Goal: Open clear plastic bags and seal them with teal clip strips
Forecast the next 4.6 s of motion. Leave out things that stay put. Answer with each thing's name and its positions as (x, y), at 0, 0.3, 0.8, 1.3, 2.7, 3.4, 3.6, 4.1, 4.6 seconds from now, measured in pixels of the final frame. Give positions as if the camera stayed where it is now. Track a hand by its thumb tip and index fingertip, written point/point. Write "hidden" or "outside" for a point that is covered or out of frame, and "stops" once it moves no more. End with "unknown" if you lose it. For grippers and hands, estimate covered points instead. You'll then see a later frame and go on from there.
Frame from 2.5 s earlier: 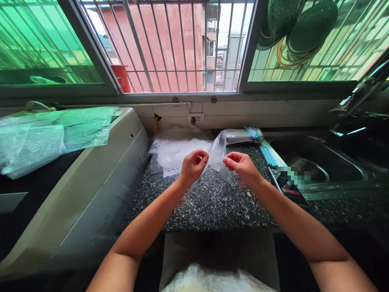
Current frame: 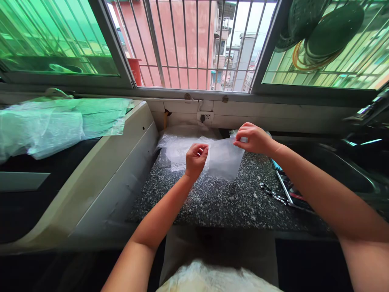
clear plastic bag: (224, 158) (224, 158) (228, 158) (229, 158) (229, 158) (232, 159) (225, 161) stops
left hand: (207, 148)/(208, 148) (204, 146)/(203, 146) (215, 151)/(212, 148) (219, 149)/(216, 150) (215, 146)/(210, 139) (215, 145)/(209, 135) (214, 144)/(208, 134) (213, 144)/(207, 134) (216, 144)/(211, 135)
right hand: (234, 143)/(238, 146) (235, 143)/(239, 146) (237, 143)/(241, 146) (239, 143)/(242, 146) (250, 145)/(249, 142) (255, 145)/(257, 145) (251, 147)/(252, 148) (249, 149)/(250, 149) (246, 149)/(247, 151)

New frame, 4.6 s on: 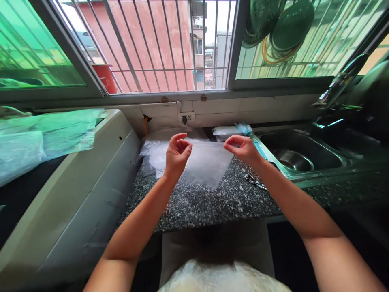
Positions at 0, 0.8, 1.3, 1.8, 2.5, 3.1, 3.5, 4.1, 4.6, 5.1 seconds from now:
left hand: (192, 145)/(186, 136) (200, 146)/(197, 147) (198, 146)/(197, 148) (201, 147)/(198, 147) (202, 156)/(199, 159) (203, 163)/(199, 165) (203, 165)/(199, 166) (198, 170)/(194, 174) (195, 171)/(190, 176) (193, 172)/(189, 176)
right hand: (222, 146)/(224, 147) (217, 146)/(218, 144) (217, 146)/(216, 144) (212, 145)/(212, 148) (215, 141)/(215, 143) (217, 138)/(217, 140) (204, 140)/(204, 139) (208, 135)/(208, 137) (209, 132)/(211, 135) (211, 132)/(212, 134)

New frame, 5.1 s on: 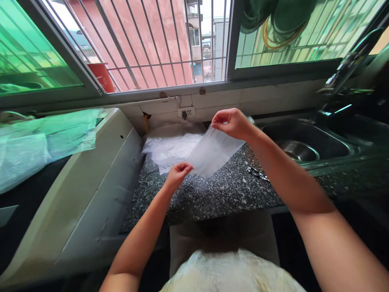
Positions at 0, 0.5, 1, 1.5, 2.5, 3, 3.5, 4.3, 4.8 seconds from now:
clear plastic bag: (213, 151) (211, 152) (204, 154) (198, 157) (200, 157) (198, 157) (197, 157) (202, 160) (203, 158)
left hand: (195, 167)/(191, 171) (205, 148)/(202, 145) (203, 143)/(197, 144) (202, 146)/(198, 148) (200, 139)/(196, 143) (195, 140)/(190, 141) (189, 138)/(185, 139) (211, 138)/(209, 132) (210, 134)/(210, 138)
right hand: (211, 125)/(213, 127) (206, 131)/(208, 134) (219, 139)/(221, 134) (211, 142)/(209, 130) (213, 144)/(216, 145) (216, 144)/(218, 144) (217, 144)/(220, 144) (213, 142)/(217, 148) (213, 152)/(216, 156)

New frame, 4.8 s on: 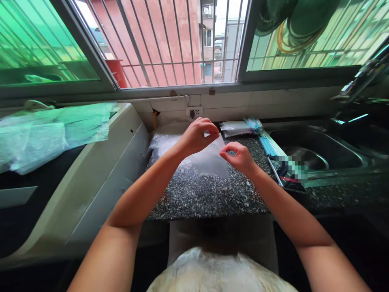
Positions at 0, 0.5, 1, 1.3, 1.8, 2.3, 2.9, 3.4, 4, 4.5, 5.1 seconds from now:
clear plastic bag: (210, 157) (210, 157) (208, 156) (209, 157) (207, 159) (207, 159) (208, 156) (203, 149) (206, 147) (205, 148) (202, 148)
left hand: (218, 134)/(218, 138) (217, 135)/(216, 139) (215, 131)/(214, 135) (215, 131)/(214, 135) (214, 133)/(213, 137) (213, 133)/(211, 136) (213, 129)/(210, 132) (205, 123)/(204, 126) (203, 127)/(201, 130) (201, 127)/(199, 130) (196, 126)/(195, 128)
right hand: (219, 152)/(222, 156) (217, 158)/(220, 156) (218, 156)/(221, 160) (221, 157)/(223, 162) (221, 159)/(224, 164) (222, 161)/(225, 167) (225, 160)/(227, 166) (222, 152)/(224, 157) (225, 154)/(226, 158) stops

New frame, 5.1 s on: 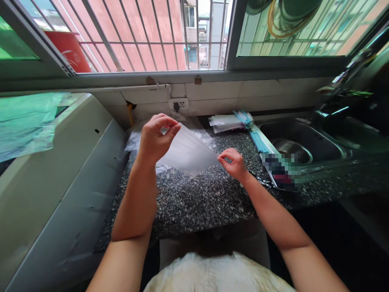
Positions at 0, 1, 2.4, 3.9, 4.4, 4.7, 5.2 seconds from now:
clear plastic bag: (188, 151) (192, 150) (196, 153) (196, 150) (198, 150) (204, 148) (207, 148)
left hand: (180, 125)/(178, 128) (186, 128)/(185, 133) (192, 131)/(191, 136) (193, 131)/(191, 135) (198, 135)/(194, 134) (194, 134)/(193, 138) (196, 138)/(193, 138)
right hand: (218, 157)/(219, 161) (216, 157)/(217, 153) (210, 151)/(211, 155) (197, 139)/(201, 141) (203, 135)/(205, 140) (209, 130)/(212, 136) (212, 128)/(215, 133)

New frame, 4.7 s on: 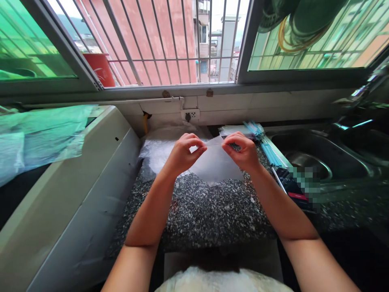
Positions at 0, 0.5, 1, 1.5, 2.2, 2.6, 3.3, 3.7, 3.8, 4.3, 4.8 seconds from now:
clear plastic bag: (216, 161) (219, 161) (223, 154) (221, 154) (219, 154) (220, 155) (217, 152) (217, 159) (217, 160) (211, 163) (207, 164)
left hand: (207, 147)/(205, 151) (208, 151)/(205, 151) (200, 144)/(197, 148) (203, 142)/(197, 147) (202, 139)/(197, 146) (202, 139)/(197, 146) (202, 139)/(198, 146) (207, 142)/(204, 149) (208, 143)/(205, 149) (210, 143)/(208, 149) (212, 144)/(207, 153)
right hand: (222, 144)/(224, 149) (225, 142)/(227, 147) (239, 133)/(240, 135) (238, 132)/(239, 137) (236, 134)/(238, 139) (237, 134)/(240, 137) (234, 137)/(236, 141) (227, 142)/(229, 147) (224, 144)/(226, 149) (216, 152)/(216, 157) (211, 156)/(209, 159)

